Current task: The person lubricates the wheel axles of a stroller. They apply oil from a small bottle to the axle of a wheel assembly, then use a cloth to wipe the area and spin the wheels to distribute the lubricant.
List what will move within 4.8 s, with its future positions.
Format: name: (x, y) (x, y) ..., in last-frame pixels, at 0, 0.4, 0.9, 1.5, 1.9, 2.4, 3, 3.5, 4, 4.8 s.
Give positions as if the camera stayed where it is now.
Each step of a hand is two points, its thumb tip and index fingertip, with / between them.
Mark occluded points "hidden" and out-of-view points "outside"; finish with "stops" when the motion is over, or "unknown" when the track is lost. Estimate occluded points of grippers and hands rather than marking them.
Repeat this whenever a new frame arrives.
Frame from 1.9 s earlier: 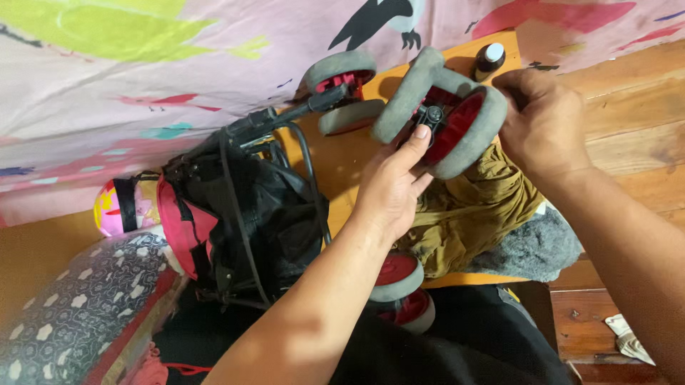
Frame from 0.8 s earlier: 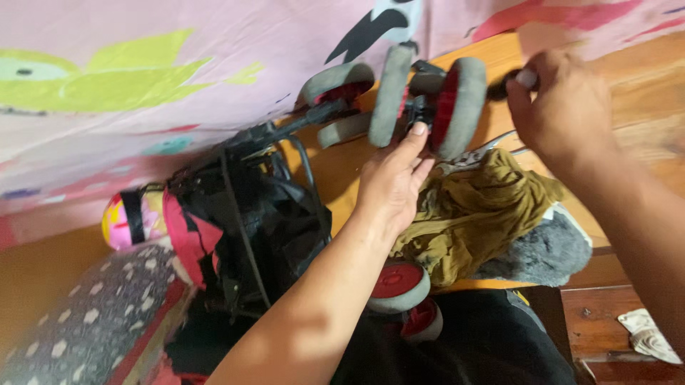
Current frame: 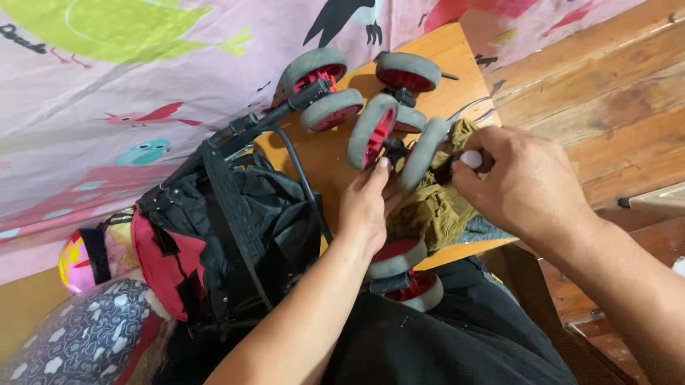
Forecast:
grey and red twin-wheel assembly: (398, 145) (399, 170) (396, 146) (394, 154) (403, 150) stops
small brown glass oil bottle: (454, 167) (456, 201) (443, 180) (430, 167) (408, 177) (400, 182) (399, 179) (399, 180) (407, 158) (420, 148)
small white bottle cap: (471, 160) (471, 197) (454, 178) (443, 163) (423, 168) (413, 176) (410, 176) (426, 155) (443, 134) (448, 105)
left hand: (382, 166)/(388, 163) (389, 178)/(396, 171) (394, 163)/(401, 158) (405, 193)/(402, 185) (420, 187)/(403, 155) (407, 194)/(398, 161) (406, 190)/(399, 157) (410, 191)/(404, 158) (415, 174)/(399, 142) (431, 166)/(409, 134)
right hand: (458, 166)/(474, 156) (459, 199)/(479, 191) (447, 181)/(459, 171) (433, 172)/(447, 160) (415, 173)/(431, 165) (408, 186)/(407, 142) (409, 184)/(402, 160) (424, 189)/(404, 177) (450, 147)/(451, 124) (452, 113)/(456, 105)

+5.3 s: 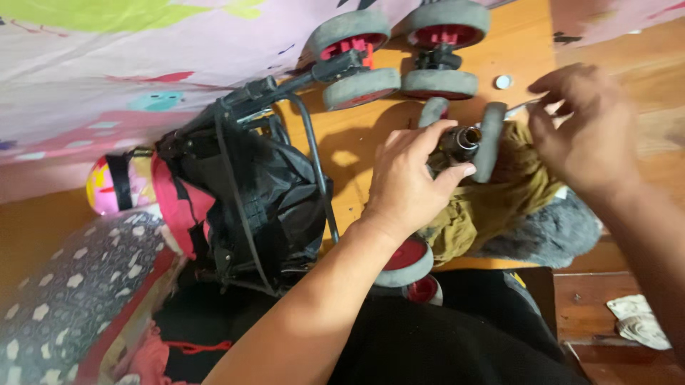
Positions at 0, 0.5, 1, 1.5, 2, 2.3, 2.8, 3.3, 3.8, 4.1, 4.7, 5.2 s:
grey and red twin-wheel assembly: (464, 130) (464, 130) (464, 130) (438, 135) (452, 140) (452, 133) (434, 148) (432, 143) (441, 165) (468, 166) (529, 137) (497, 139)
small brown glass oil bottle: (460, 144) (449, 170) (457, 192) (458, 187) (461, 184) (461, 187) (462, 189) (488, 202) (538, 241) (607, 223) outside (636, 166)
left hand: (469, 171)/(451, 123) (449, 185)/(427, 156) (397, 162)/(385, 136) (429, 140)/(408, 108) (442, 116)/(445, 112) (435, 128)/(437, 115) (412, 145)/(415, 135) (445, 147)/(443, 151) (434, 166)/(461, 164) (436, 158)/(478, 150) (468, 127)/(520, 106) (444, 130)/(485, 116)
right hand: (538, 112)/(540, 91) (436, 192)/(456, 150) (439, 208)/(472, 173) (438, 203)/(469, 169) (440, 198)/(474, 167) (438, 201)/(474, 172) (437, 204)/(476, 174) (457, 217)/(505, 187) (500, 256)/(551, 220) (554, 249)/(588, 214) (662, 163)/(684, 150) (578, 228)/(663, 126)

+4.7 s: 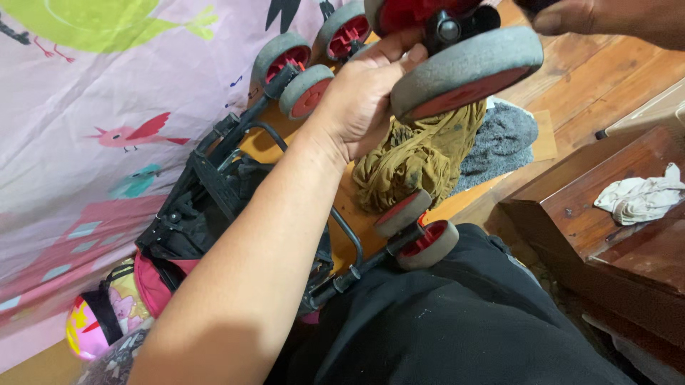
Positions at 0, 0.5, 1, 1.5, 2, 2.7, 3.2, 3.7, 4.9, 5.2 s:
grey and red twin-wheel assembly: (449, 34) (433, 53) (421, 93) (431, 69) (397, 63) (374, 43) (395, 11) (372, 140) (380, 98) (387, 84)
small brown glass oil bottle: (537, 5) (513, 9) (494, 69) (526, 19) (488, 66) (433, 78) (433, 77) (403, 132) (443, 84) (467, 44)
left hand: (412, 57)/(432, 33) (399, 74)/(417, 58) (396, 102)/(413, 88) (407, 87)/(423, 67) (402, 79)/(395, 53) (385, 64)/(385, 54) (392, 67)/(374, 51) (365, 146)/(371, 153) (366, 124)/(372, 102) (295, 74)/(360, 57)
right hand: (535, 44)/(541, 36) (515, 62)/outside (494, 107)/(490, 35) (518, 71)/outside (476, 118)/(481, 57) (416, 115)/(422, 59) (422, 113)/(424, 54) (391, 154)/(392, 111) (430, 121)/(436, 66) (445, 81)/(450, 16)

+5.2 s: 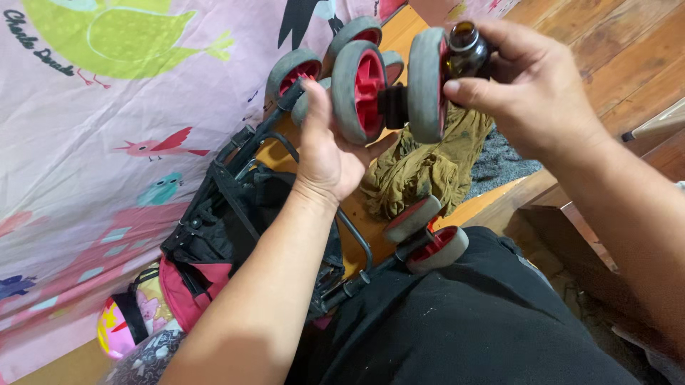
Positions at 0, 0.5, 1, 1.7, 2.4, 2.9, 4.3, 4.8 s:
grey and red twin-wheel assembly: (392, 94) (387, 123) (406, 128) (465, 162) (447, 131) (446, 134) (427, 132) (429, 125)
small brown glass oil bottle: (468, 55) (451, 51) (490, 50) (485, 43) (486, 18) (497, 15) (494, 116) (499, 116)
left hand: (306, 87)/(368, 70) (308, 90)/(396, 92) (330, 117)/(388, 104) (410, 138)/(432, 122) (466, 163)/(447, 118) (434, 147)/(442, 136) (427, 138)/(442, 128) (412, 126)/(437, 124)
right hand: (448, 90)/(451, 30) (435, 91)/(440, 28) (475, 86)/(481, 30) (460, 70)/(476, 17) (461, 27)/(471, 6) (470, 32)/outside (504, 156)/(509, 93) (507, 156)/(510, 93)

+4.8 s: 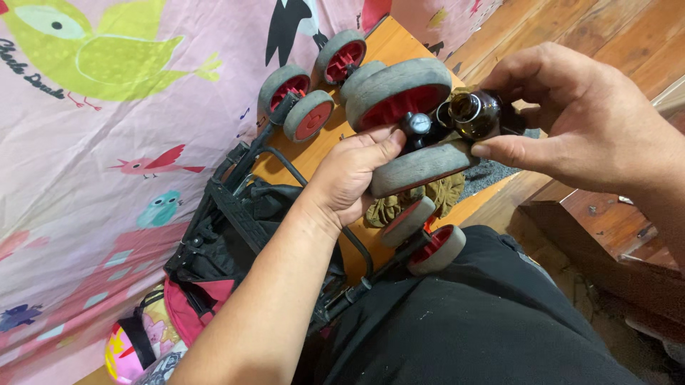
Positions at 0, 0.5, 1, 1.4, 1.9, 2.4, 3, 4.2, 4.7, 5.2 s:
grey and red twin-wheel assembly: (413, 128) (412, 128) (412, 127) (434, 116) (440, 115) (437, 105) (448, 103) (447, 102) (442, 102) (431, 119)
small brown glass oil bottle: (477, 114) (490, 108) (492, 100) (509, 87) (501, 92) (505, 88) (512, 90) (495, 114) (488, 112) (473, 129)
left hand: (397, 131)/(421, 127) (397, 130)/(426, 123) (396, 119)/(423, 117) (382, 112)/(420, 105) (402, 113)/(425, 110) (392, 99)/(424, 96) (395, 103)/(432, 92) (383, 105)/(418, 94) (383, 103)/(411, 90) (370, 128)/(411, 112)
right hand: (490, 152)/(486, 91) (490, 147)/(497, 87) (494, 138)/(502, 75) (515, 125)/(521, 60) (505, 138)/(513, 65) (515, 128)/(511, 51) (569, 97)/(548, 63) (529, 102)/(523, 94) (521, 98)/(515, 90) (509, 119)/(497, 112)

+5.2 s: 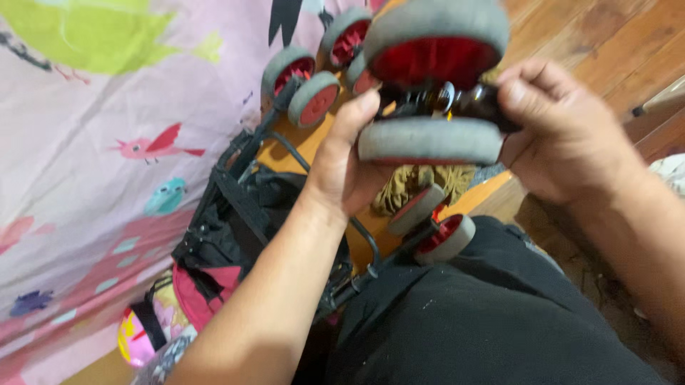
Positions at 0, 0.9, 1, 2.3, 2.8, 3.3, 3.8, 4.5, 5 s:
grey and red twin-wheel assembly: (431, 94) (442, 137) (445, 134) (459, 130) (461, 131) (464, 131) (462, 125) stops
small brown glass oil bottle: (477, 104) (489, 145) (493, 143) (512, 139) (514, 140) (513, 139) (515, 135) (512, 131) (510, 129)
left hand: (366, 104)/(411, 87) (381, 135)/(424, 114) (383, 132)/(429, 113) (400, 121)/(451, 105) (403, 122)/(449, 106) (404, 125)/(446, 107) (406, 120)/(450, 103) (407, 124)/(435, 100) (406, 125)/(430, 102)
right hand: (516, 91)/(504, 84) (524, 134)/(515, 123) (529, 135)/(520, 124) (544, 123)/(539, 114) (546, 121)/(542, 109) (546, 125)/(548, 112) (549, 120)/(550, 106) (546, 117)/(548, 102) (546, 115)/(549, 100)

